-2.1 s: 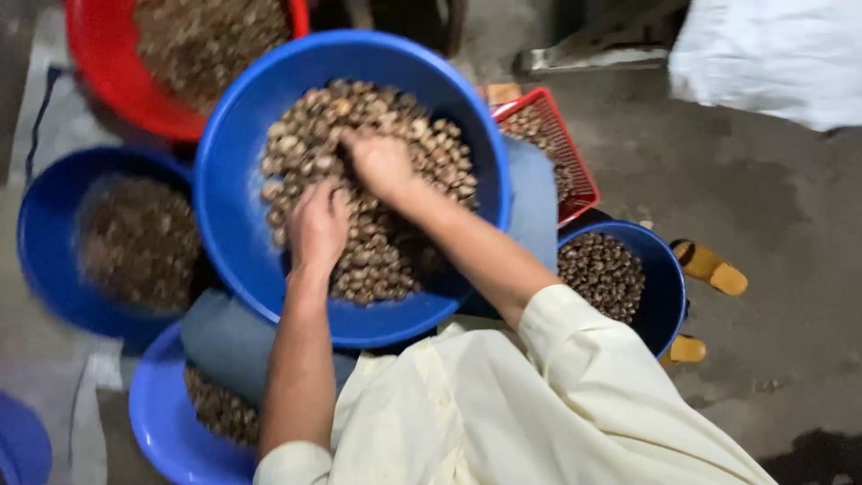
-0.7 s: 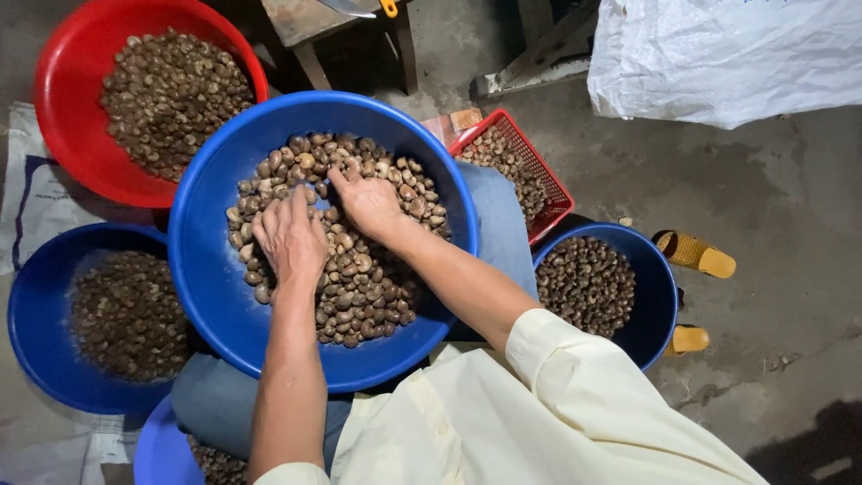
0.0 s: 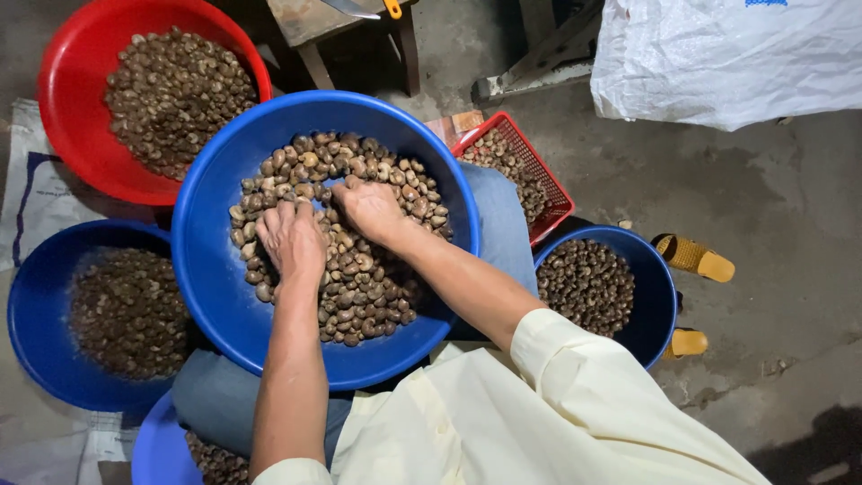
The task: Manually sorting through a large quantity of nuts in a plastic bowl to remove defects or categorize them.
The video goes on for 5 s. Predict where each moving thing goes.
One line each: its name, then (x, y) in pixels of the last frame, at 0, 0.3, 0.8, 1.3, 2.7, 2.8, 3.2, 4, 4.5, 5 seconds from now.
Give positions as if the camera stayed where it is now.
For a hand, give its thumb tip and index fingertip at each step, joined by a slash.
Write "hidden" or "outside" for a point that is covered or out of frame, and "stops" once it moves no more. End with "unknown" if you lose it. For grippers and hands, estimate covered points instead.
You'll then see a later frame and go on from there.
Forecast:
handful of brown cashew nuts: hidden hidden hidden hidden hidden hidden (355, 193) (391, 170) (362, 176) (369, 180)
left hand: (317, 216)/(308, 216) (307, 218)/(303, 216) (288, 224)/(281, 212) (285, 220)/(281, 216) (304, 205)/(294, 204) (299, 200)/(292, 198) (300, 208)/(289, 202) (260, 202)/(268, 188) (272, 203)/(273, 192) (304, 191)/(304, 183)
right hand: (349, 199)/(345, 199) (347, 209)/(349, 204) (366, 213)/(361, 205) (352, 170)/(356, 166) (325, 196)/(333, 182) (320, 198)/(331, 184) (341, 162)/(338, 165) (386, 135)/(380, 132) (358, 166)/(357, 157) (352, 161)/(353, 161)

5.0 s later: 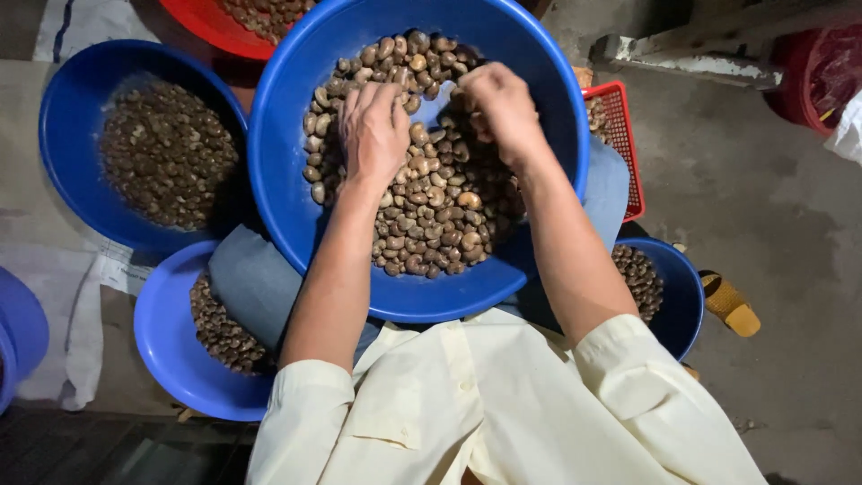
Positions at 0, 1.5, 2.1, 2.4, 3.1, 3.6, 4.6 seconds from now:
handful of brown cashew nuts: (478, 115) (506, 101) (527, 92) (515, 110) (489, 150) (470, 178) (633, 307)
left hand: (399, 98)/(402, 90) (424, 96)/(432, 89) (470, 92)/(463, 78) (447, 102)/(440, 93) (430, 138)/(423, 125) (445, 164)/(442, 148) (417, 166)/(419, 158)
right hand: (470, 86)/(469, 86) (505, 57)/(486, 56) (545, 42)/(525, 61) (493, 88)/(498, 76) (467, 126)/(461, 133) (462, 140)/(456, 150) (640, 285)/(637, 291)

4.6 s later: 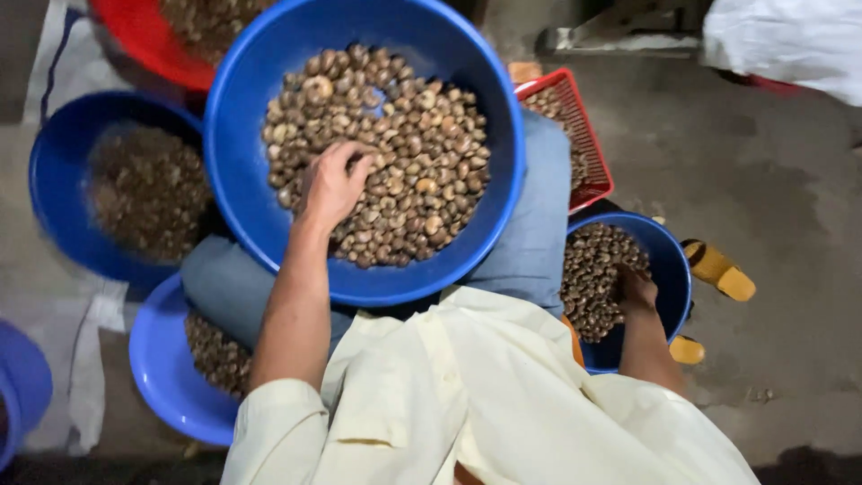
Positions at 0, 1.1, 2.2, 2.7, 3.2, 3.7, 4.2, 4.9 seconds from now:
left hand: (368, 163)/(369, 155) (323, 149)/(320, 132) (344, 129)/(345, 122) (352, 130)/(342, 127) (324, 119)/(318, 115) (407, 188)/(410, 149) (375, 166)/(368, 157) (378, 166)/(373, 153)
right hand: (625, 263)/(625, 270) (399, 117)/(384, 103) (390, 133)/(394, 114) (407, 99)/(402, 105) (427, 116)/(418, 105) (452, 154)/(448, 121) (448, 96)/(449, 91) (418, 107)/(432, 106)

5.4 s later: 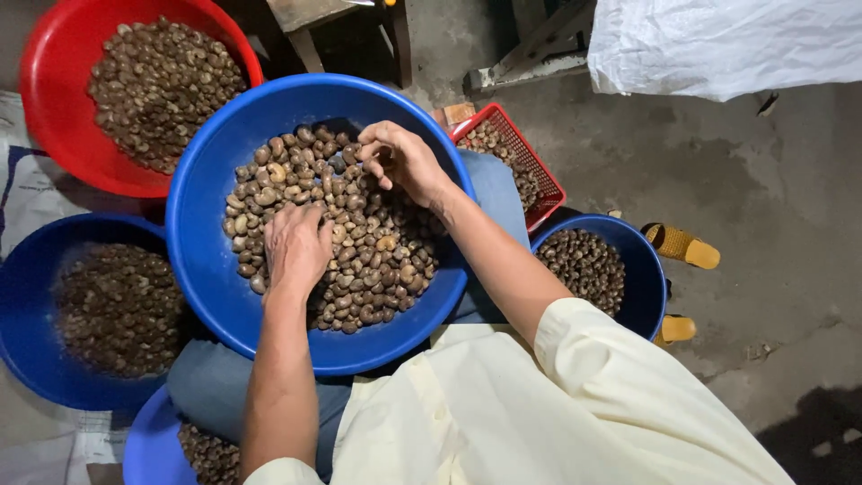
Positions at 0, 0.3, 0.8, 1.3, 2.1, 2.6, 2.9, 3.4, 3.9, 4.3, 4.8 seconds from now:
handful of brown cashew nuts: (385, 159) (393, 160) hidden hidden hidden hidden hidden (391, 151) (382, 154) (375, 157) (367, 160)
left hand: (333, 223)/(323, 210) (332, 224)/(324, 211) (329, 223)/(319, 209) (334, 196)/(338, 188) (354, 176)/(349, 170) (293, 179)/(286, 160) (324, 179)/(317, 170) (334, 194)/(326, 175) (265, 201)/(278, 192) (299, 194)/(302, 205) (331, 204)/(319, 201)
right hand: (379, 132)/(361, 134) (385, 118)/(376, 142) (374, 209)/(376, 180) (369, 246)/(361, 214) (368, 245)/(362, 218) (385, 170)/(382, 160) (368, 167)/(369, 152) (382, 107)/(380, 134) (364, 181)/(350, 164) (334, 168)/(353, 173) (354, 122)/(356, 143)

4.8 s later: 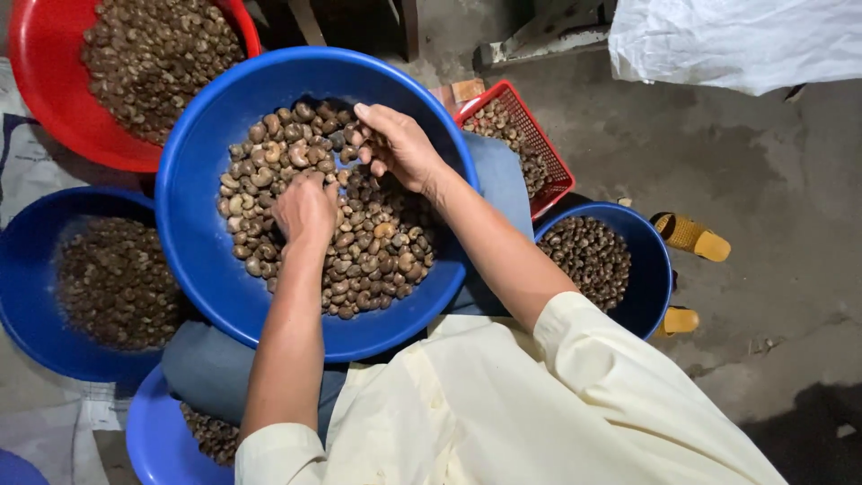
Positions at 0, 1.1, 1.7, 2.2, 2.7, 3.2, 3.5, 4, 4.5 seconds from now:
handful of brown cashew nuts: (376, 145) hidden (372, 178) (406, 169) hidden hidden hidden hidden (395, 167)
left hand: (337, 188)/(325, 185) (317, 183)/(320, 177) (336, 191)/(329, 189) (274, 175)/(277, 168) (258, 171)/(266, 168) (339, 193)/(340, 182) (344, 202)/(349, 188) (342, 200)/(347, 194) (353, 176)/(356, 162)
right hand: (364, 105)/(365, 128) (373, 177)/(375, 168) (346, 159)/(352, 155) (398, 133)/(401, 150) (381, 221)/(372, 207) (371, 173)/(373, 163) (361, 184)/(370, 153) (362, 192)/(371, 174) (377, 136)/(385, 145)

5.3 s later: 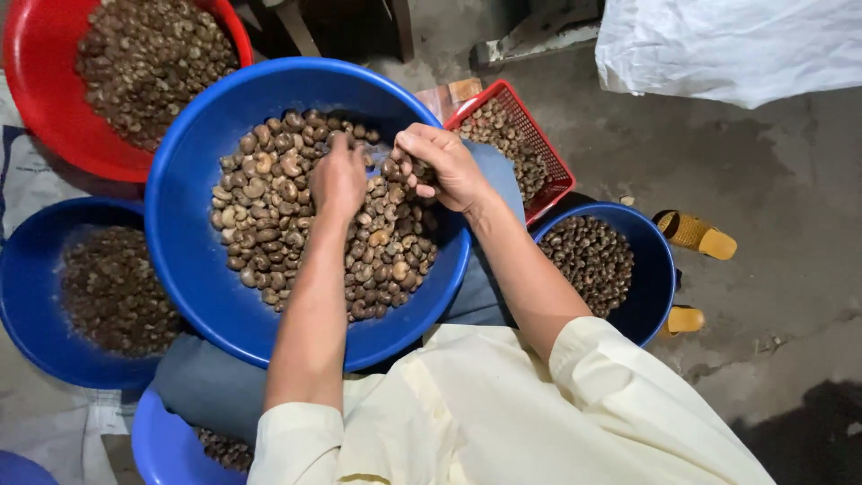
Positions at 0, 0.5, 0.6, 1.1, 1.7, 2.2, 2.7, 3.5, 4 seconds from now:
handful of brown cashew nuts: (419, 171) (361, 247) (342, 258) (346, 253) (583, 210) (604, 267) hidden hidden hidden
left hand: (361, 152)/(356, 144) (292, 211)/(292, 203) (313, 228)/(311, 216) (310, 255)/(309, 234) (323, 239)/(324, 230) (329, 247)/(330, 238) (284, 234)/(286, 225) stops
right hand: (406, 134)/(400, 151) (353, 193)/(331, 231) (343, 206)/(319, 239) (331, 215)/(323, 228) (602, 181)/(584, 183) (615, 248)/(610, 254) (563, 199)/(570, 190) (298, 245)/(294, 198) (362, 176)/(362, 165)

